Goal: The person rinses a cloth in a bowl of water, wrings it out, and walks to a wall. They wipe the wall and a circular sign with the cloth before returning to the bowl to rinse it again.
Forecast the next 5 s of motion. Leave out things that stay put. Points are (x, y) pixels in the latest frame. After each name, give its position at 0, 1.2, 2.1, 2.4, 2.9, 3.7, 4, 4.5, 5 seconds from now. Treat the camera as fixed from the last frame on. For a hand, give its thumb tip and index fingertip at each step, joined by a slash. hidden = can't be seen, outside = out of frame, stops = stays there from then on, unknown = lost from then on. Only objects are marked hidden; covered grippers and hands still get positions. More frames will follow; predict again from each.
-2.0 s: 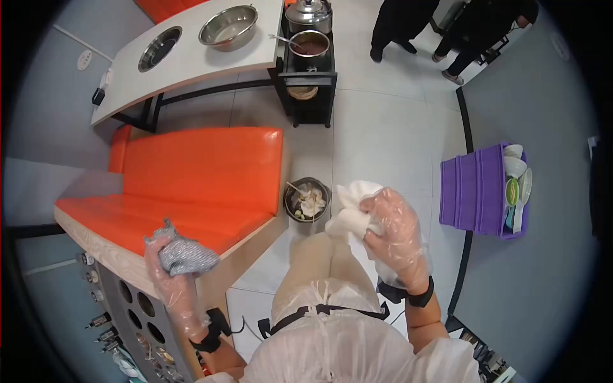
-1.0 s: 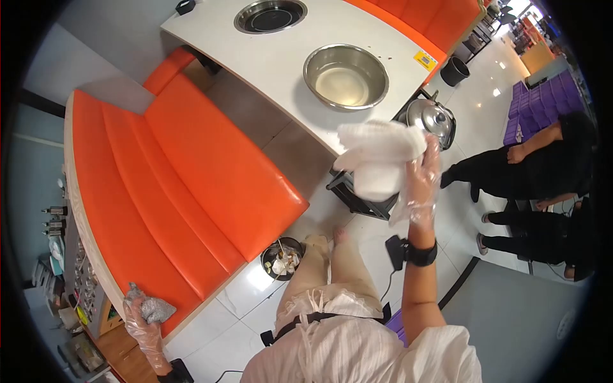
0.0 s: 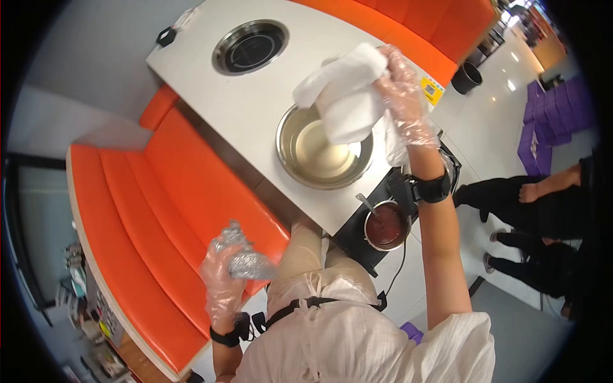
white towel: (345, 93) (341, 131) stops
gray mesh cloth: (246, 259) (331, 150) (329, 140) (325, 138) (324, 139) (317, 144) (319, 135) (324, 140) (311, 137)
left hand: (249, 260)/(241, 246) (313, 164)/(326, 168) (323, 143)/(332, 132) (324, 143)/(331, 132) (326, 137)/(330, 131) (325, 127)/(332, 130) (325, 136)/(331, 128) (325, 133)/(334, 132) (322, 114)/(323, 122)
right hand: (370, 70)/(372, 57) (365, 155)/(373, 142) (347, 135)/(333, 127) (345, 132)/(324, 125) (340, 133)/(323, 128) (333, 134)/(328, 141) (341, 125)/(323, 115) (334, 139)/(321, 133) (314, 145)/(323, 141)

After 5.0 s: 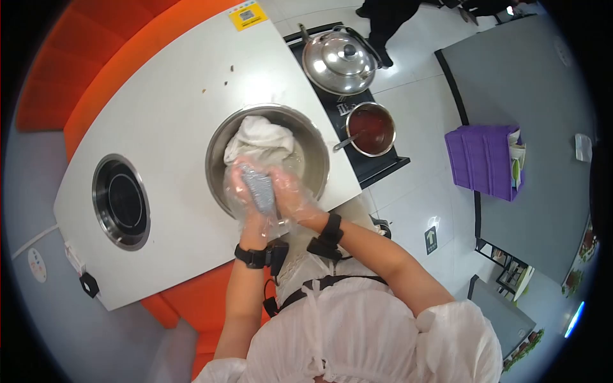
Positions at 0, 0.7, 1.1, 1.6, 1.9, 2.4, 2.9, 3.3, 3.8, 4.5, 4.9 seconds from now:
gray mesh cloth: (260, 189) (282, 209) (274, 199) (253, 181) (273, 179) (486, 202) (501, 273) (508, 281) (510, 289) (504, 308) (498, 319)
left hand: (237, 167)/(249, 170) (272, 182)/(268, 168) (238, 165)/(259, 165) (232, 175)/(242, 172) (217, 174)/(235, 162) (453, 175)/(444, 173) (522, 235)/(515, 234) (533, 208)/(528, 207) (538, 217)/(534, 217) (530, 267)/(527, 267) (528, 283)/(526, 282)
right hand: (269, 187)/(265, 173) (274, 159)/(255, 174) (267, 163)/(260, 176) (251, 195)/(244, 167) (269, 194)/(263, 172) (484, 209)/(489, 193) (504, 277)/(501, 276) (508, 280)/(508, 283) (511, 291)/(510, 294) (504, 312)/(502, 312) (498, 322)/(496, 324)

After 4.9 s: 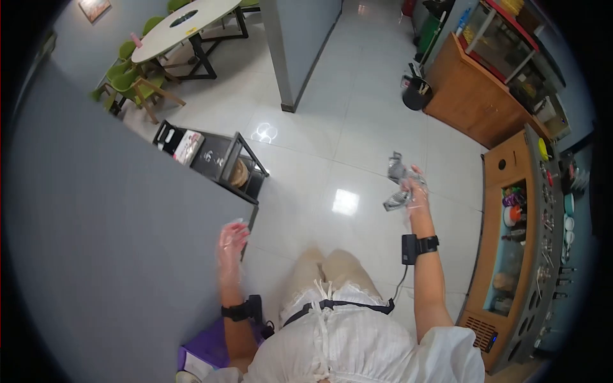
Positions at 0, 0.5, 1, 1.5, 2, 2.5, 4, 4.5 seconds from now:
gray mesh cloth: (398, 180) (381, 77) outside outside outside outside stops
left hand: (230, 230)/(239, 225) (284, 60)/(287, 67) (272, 4)/(274, 8) outside outside outside outside outside
right hand: (408, 176)/(412, 167) (394, 67)/(384, 71) outside outside outside outside outside outside

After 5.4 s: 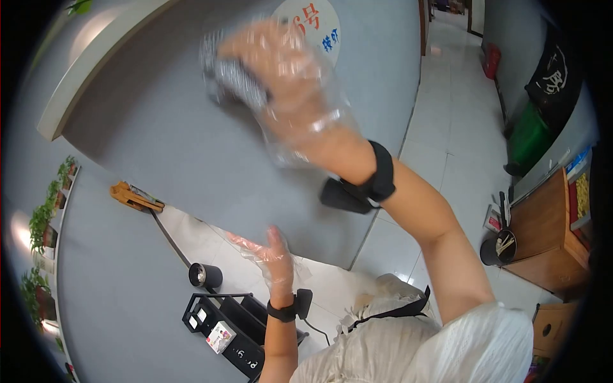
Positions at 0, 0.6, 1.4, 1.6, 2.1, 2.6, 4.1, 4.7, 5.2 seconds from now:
gray mesh cloth: (238, 77) (253, 59) (286, 153) (291, 132) (291, 199) (292, 200) (264, 176) (278, 169) (308, 195)
left hand: (271, 225)/(227, 230) (272, 226)/(228, 231) (272, 228)/(227, 229) (273, 227)/(226, 232) (272, 232)/(230, 237) (275, 232)/(239, 227) (289, 232)/(239, 230) (287, 230)/(235, 226) (289, 226)/(238, 222)
right hand: (242, 68)/(235, 50) (251, 65)/(255, 47) (267, 142)/(281, 134) (271, 132)/(284, 118) (270, 222)/(272, 215) (279, 234)/(263, 235) (264, 196)/(242, 176) (288, 175)/(257, 157) (317, 177)/(305, 153)

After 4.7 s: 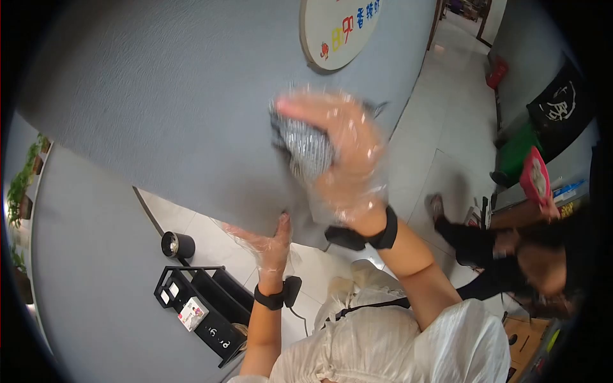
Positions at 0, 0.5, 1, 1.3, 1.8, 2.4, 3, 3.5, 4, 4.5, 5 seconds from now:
gray mesh cloth: (306, 142) (324, 176) (364, 112) (359, 129) (378, 118) (360, 111) (374, 74) (383, 58) (354, 112) (377, 68) (347, 112)
left hand: (289, 214)/(226, 203) (291, 209)/(230, 199) (291, 209)/(232, 202) (278, 209)/(225, 217) (284, 210)/(232, 208) (283, 214)/(239, 207) (274, 228)/(260, 222) (270, 230)/(257, 221) (272, 237)/(257, 226) (274, 228)/(263, 219) (277, 227)/(270, 224)
right hand: (314, 151)/(284, 120) (335, 156)/(330, 126) (359, 114)/(362, 96) (365, 108)/(373, 97) (384, 99)/(395, 89) (354, 120)/(371, 103) (366, 61)/(373, 63) (373, 45)/(379, 47) (345, 101)/(347, 99) (370, 61)/(372, 59) (339, 100)/(341, 82)

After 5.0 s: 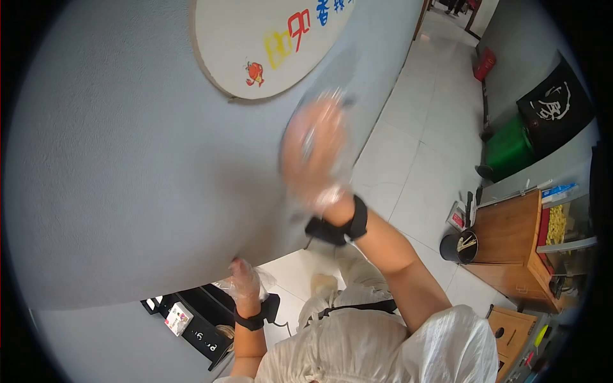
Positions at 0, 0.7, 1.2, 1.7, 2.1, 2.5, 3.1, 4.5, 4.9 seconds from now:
gray mesh cloth: (311, 137) (308, 128) (303, 184) (300, 175) (248, 222) (283, 209) (290, 222) hidden (312, 169)
left hand: (244, 253)/(236, 250) (244, 249)/(234, 248) (239, 253)/(223, 245) (237, 258)/(229, 241) (245, 251)/(243, 243) (249, 251)/(201, 241) (245, 261)/(181, 245) (238, 261)/(178, 244) (243, 246)/(192, 244)
right hand: (301, 121)/(305, 97) (304, 98)/(308, 97) (290, 182)/(294, 179) (277, 190)/(283, 189) (248, 232)/(259, 210) (272, 216)/(270, 222) (283, 207)/(303, 190) (282, 210)/(297, 190) (334, 134)/(325, 147)

